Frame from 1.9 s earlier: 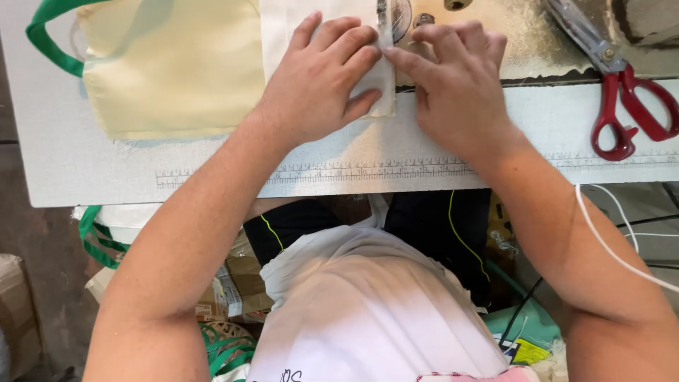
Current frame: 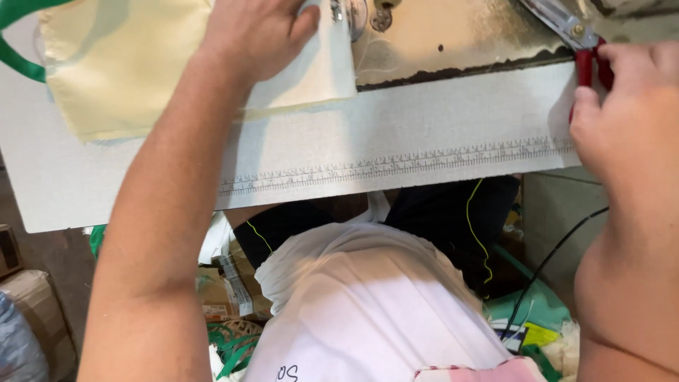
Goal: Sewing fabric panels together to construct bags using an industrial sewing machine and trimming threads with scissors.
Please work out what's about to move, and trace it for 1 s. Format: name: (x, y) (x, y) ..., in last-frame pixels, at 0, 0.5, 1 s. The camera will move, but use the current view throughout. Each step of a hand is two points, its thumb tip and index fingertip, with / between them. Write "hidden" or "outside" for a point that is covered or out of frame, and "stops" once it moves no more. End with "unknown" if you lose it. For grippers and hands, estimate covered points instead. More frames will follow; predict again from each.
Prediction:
right hand: (584, 93)/(609, 49) (576, 118)/(610, 72) (573, 110)/(597, 84)

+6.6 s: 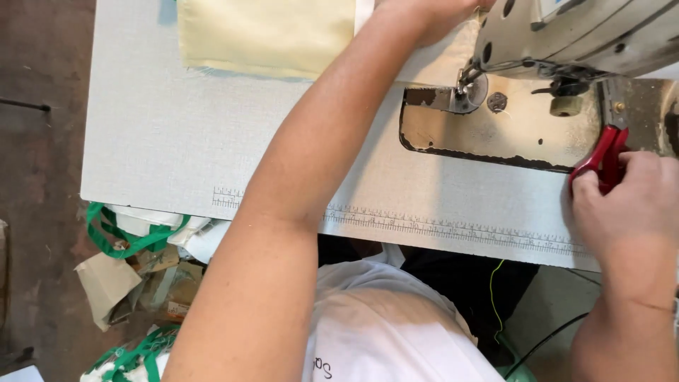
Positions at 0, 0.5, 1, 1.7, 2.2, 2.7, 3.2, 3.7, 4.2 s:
right hand: (594, 174)/(612, 167) (592, 178)/(622, 156) (406, 302)/(409, 275) (311, 311)/(311, 306) (314, 304)/(313, 300) (311, 301)/(313, 297) (312, 300)/(313, 297) (281, 321)/(275, 302) (366, 303)/(376, 309)

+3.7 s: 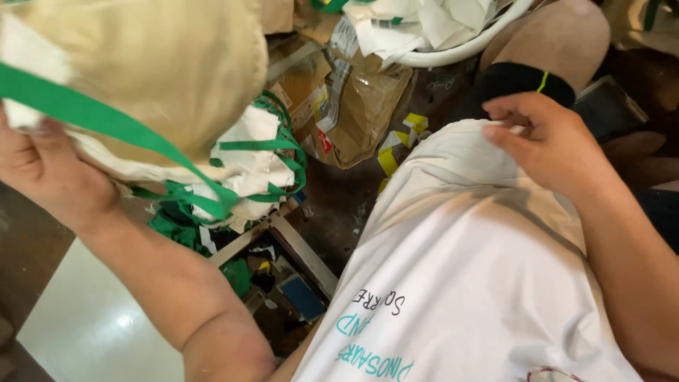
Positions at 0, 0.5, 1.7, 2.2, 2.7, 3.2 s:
cream bag panel with green straps: hidden (605, 90) outside (568, 106) (542, 127) (555, 118)
yellow-lined cream bag panel with green straps: (143, 85) (494, 178) (528, 130) (441, 66) outside hidden
left hand: (36, 109)/(28, 78) (501, 200)/(501, 157) (525, 186)/(541, 121) (427, 30)/outside outside unknown
right hand: (490, 127)/(489, 108) (673, 164)/(675, 179) (599, 170)/(611, 133) (536, 145)/(520, 128) (575, 199)/(570, 166) (648, 172)/(618, 136)

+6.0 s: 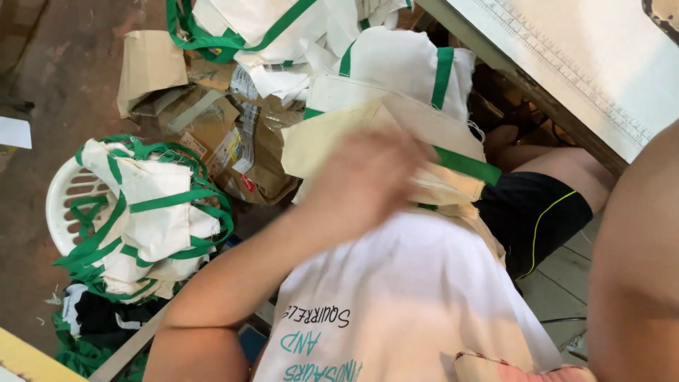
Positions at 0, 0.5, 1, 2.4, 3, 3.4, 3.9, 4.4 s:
yellow-lined cream bag panel with green straps: (382, 133) (376, 147) (389, 160) stops
cream bag panel with green straps: hidden hidden (361, 81) (338, 90) (344, 86) (343, 84) (344, 74) (317, 82)
yellow-lined cream bag panel with green handle: hidden hidden hidden hidden hidden (165, 224) (161, 222) (198, 217)
left hand: (425, 198)/(425, 157) (469, 190)/(467, 188) (285, 187)/(290, 190) outside (172, 230)/(135, 209) (167, 237)/(146, 210) (176, 238)/(169, 248) (236, 237)/(241, 234)

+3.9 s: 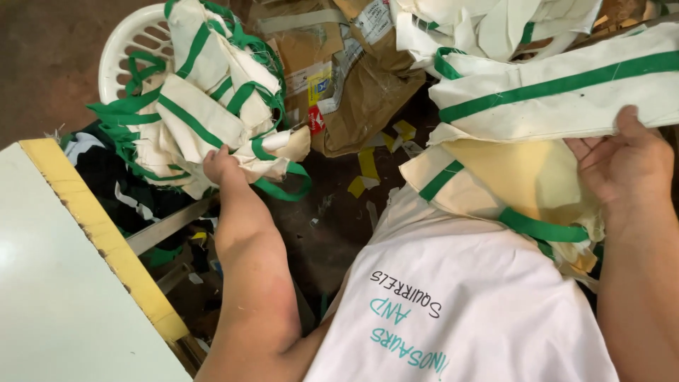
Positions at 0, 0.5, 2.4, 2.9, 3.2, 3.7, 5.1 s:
cream bag panel with green straps: (557, 90) (542, 86) (595, 183) (590, 166) stops
yellow-lined cream bag panel with green handle: (212, 122) (272, 142) hidden outside outside outside outside
left hand: (221, 145)/(207, 151) (300, 180)/(303, 179) unknown
right hand: (623, 102)/(611, 86) (611, 81)/(594, 91) (567, 228)/(560, 199) outside outside outside outside

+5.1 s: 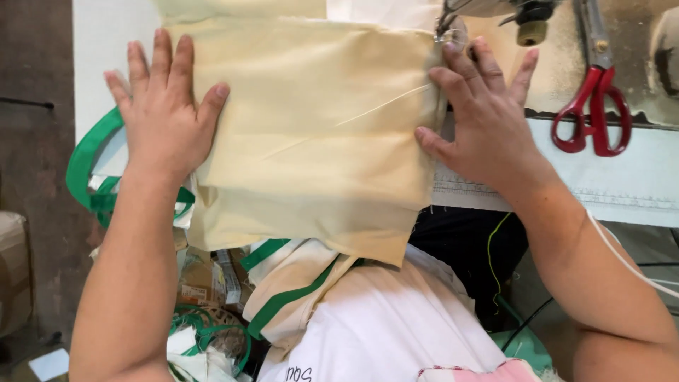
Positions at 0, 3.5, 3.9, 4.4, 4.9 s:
yellow-lined cream bag panel with green handle: (313, 138) (298, 191) stops
white fabric strip: hidden (126, 283) (201, 329) (346, 276) (375, 154)
left hand: (221, 88)/(188, 36) (119, 294)/(130, 285) (181, 351)/(236, 329) (167, 276)/(177, 262) (352, 75)/(320, 38)
right hand: (419, 134)/(432, 78) (356, 230)/(353, 202) (271, 278)/(269, 200) (401, 79)/(466, 116) (423, 185)/(395, 154)

